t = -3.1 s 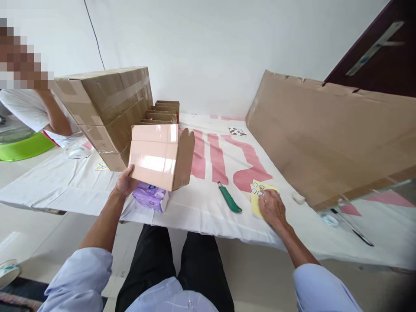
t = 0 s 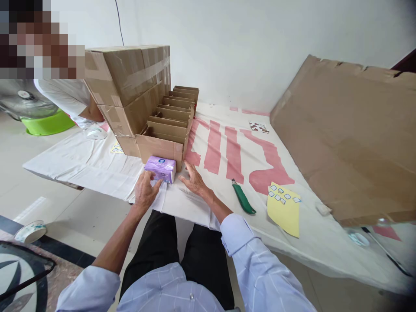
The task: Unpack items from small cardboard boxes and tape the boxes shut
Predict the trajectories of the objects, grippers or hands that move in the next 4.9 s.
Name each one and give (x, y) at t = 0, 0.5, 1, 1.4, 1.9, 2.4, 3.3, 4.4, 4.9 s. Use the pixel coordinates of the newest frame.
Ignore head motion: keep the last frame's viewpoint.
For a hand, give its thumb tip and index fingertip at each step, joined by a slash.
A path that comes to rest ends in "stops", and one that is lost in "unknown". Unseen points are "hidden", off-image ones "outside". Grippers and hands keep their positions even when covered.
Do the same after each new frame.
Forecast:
small open cardboard box: (162, 145) (163, 142) (169, 132) (173, 126) stops
purple tissue pack: (160, 169) (162, 165) (168, 152) (173, 143) (175, 140) (174, 141) stops
left hand: (160, 179)/(154, 177) (166, 172)/(158, 172) (171, 157)/(165, 155) (176, 148)/(170, 146) (178, 145)/(172, 143) (176, 150)/(172, 144) (172, 157)/(172, 150) (170, 187)/(170, 186) (168, 187)/(169, 185)
right hand: (177, 177)/(181, 160) (182, 187)/(181, 175) (183, 187)/(182, 177) (183, 188)/(182, 178) (183, 188)/(181, 179) (184, 187)/(182, 179) (235, 199)/(232, 191) (234, 199)/(232, 191) (256, 212)/(258, 204)

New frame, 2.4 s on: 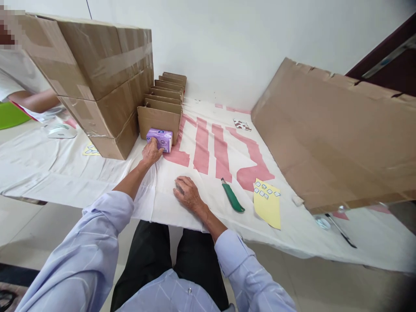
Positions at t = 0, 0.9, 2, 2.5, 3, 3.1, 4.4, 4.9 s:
crumpled ball of tape: (298, 200) (298, 200) (298, 200) (298, 200) (298, 200) (298, 200) hidden (259, 209)
left hand: (162, 149)/(158, 143) (159, 158)/(159, 149) (158, 191)/(158, 190) (156, 191)/(157, 188) (155, 192)/(155, 190) (155, 193)/(155, 192) (160, 204)/(158, 205) unknown
right hand: (174, 189)/(171, 181) (225, 197)/(222, 190) (224, 198)/(221, 190) (244, 208)/(245, 200) (255, 227)/(253, 219) (256, 228)/(253, 219) (292, 200)/(292, 198) (257, 203)/(247, 200)

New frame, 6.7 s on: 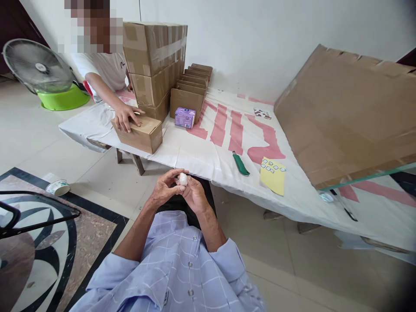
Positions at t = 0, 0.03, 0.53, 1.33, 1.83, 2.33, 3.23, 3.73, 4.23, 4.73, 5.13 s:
left hand: (186, 187)/(185, 172) (186, 187)/(185, 172) (181, 183)/(183, 171) (184, 188)/(185, 176) (184, 188)/(187, 181) (186, 186)/(191, 174) (182, 178)/(185, 176) (182, 179)/(184, 180) (182, 177)/(187, 177) (179, 174)/(182, 169) (184, 184)/(184, 168)
right hand: (188, 176)/(179, 179) (188, 176)/(179, 178) (180, 185)/(182, 175) (185, 183)/(184, 187) (185, 183)/(187, 189) (182, 184)/(185, 182) (190, 179)/(185, 179) (181, 183)/(182, 179) (183, 181)/(182, 186) (182, 183)/(182, 180) (183, 181)/(180, 183)

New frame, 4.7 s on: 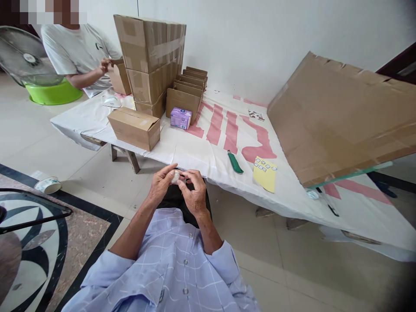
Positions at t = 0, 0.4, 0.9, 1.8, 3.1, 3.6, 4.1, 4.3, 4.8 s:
crumpled ball of tape: (176, 177) (180, 175) (181, 177) (189, 177) (292, 182) (290, 176) stops
left hand: (176, 170)/(179, 165) (181, 180)/(182, 164) (181, 177)/(181, 170) (187, 180)/(186, 173) (198, 191)/(201, 194) (200, 197)/(201, 200) (197, 193)/(193, 196) (202, 193)/(197, 196) (185, 178)/(183, 182)
right hand: (179, 179)/(179, 176) (181, 176)/(177, 179) (183, 176)/(180, 180) (189, 177)/(187, 172) (290, 177)/(299, 179) (253, 183)/(264, 181) (252, 180)/(257, 178) (253, 180)/(259, 179) (253, 175)/(262, 165)

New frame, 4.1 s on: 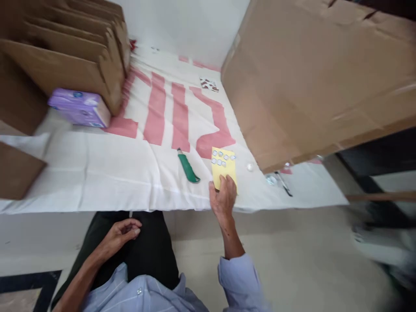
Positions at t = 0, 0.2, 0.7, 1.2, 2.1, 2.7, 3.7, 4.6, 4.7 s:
green utility knife: (188, 167) (188, 167) (188, 167) (190, 166) (182, 151) (69, 161) (128, 145) (179, 170) (173, 172)
small taped cardboard box: (18, 172) (18, 172) (18, 172) outside (74, 171) (92, 181) (97, 182) (94, 185) (93, 186)
left hand: (143, 229)/(142, 227) (149, 228)/(148, 226) (112, 223)/(116, 222) outside (37, 205)/(8, 172) (60, 214)/(46, 177) (62, 211)/(50, 177) (42, 209)/(50, 172) (45, 210)/(53, 174)
right hand: (213, 183)/(219, 176) (215, 181)/(222, 175) (212, 179)/(222, 163) (193, 177)/(198, 168) (189, 157)/(188, 159) (70, 157)/(92, 161) (133, 143)/(142, 148) (181, 171)/(184, 167) (175, 170)/(178, 164)

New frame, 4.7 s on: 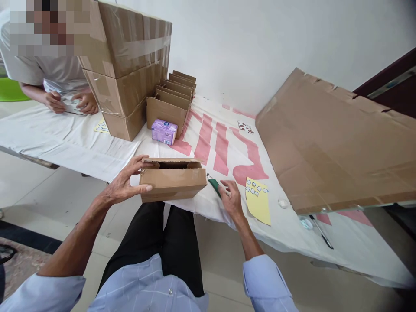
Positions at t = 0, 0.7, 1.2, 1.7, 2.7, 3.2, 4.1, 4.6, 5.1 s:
green utility knife: (217, 186) (226, 192) stops
small taped cardboard box: (173, 179) (172, 184) (162, 182) stops
left hand: (152, 185)/(155, 166) (169, 180)/(168, 174) (190, 179)/(191, 183) (192, 178)/(191, 185) (192, 180)/(192, 186) (190, 179)/(189, 186) (190, 180)/(190, 187) (180, 184)/(184, 187) (189, 183)/(188, 190)
right hand: (219, 185)/(219, 181) (196, 182)/(195, 182) (194, 185)/(190, 183) (195, 185)/(190, 184) (195, 185)/(192, 191) (194, 186)/(191, 192) (196, 184)/(192, 190) (196, 184)/(194, 193) (196, 184)/(194, 193)

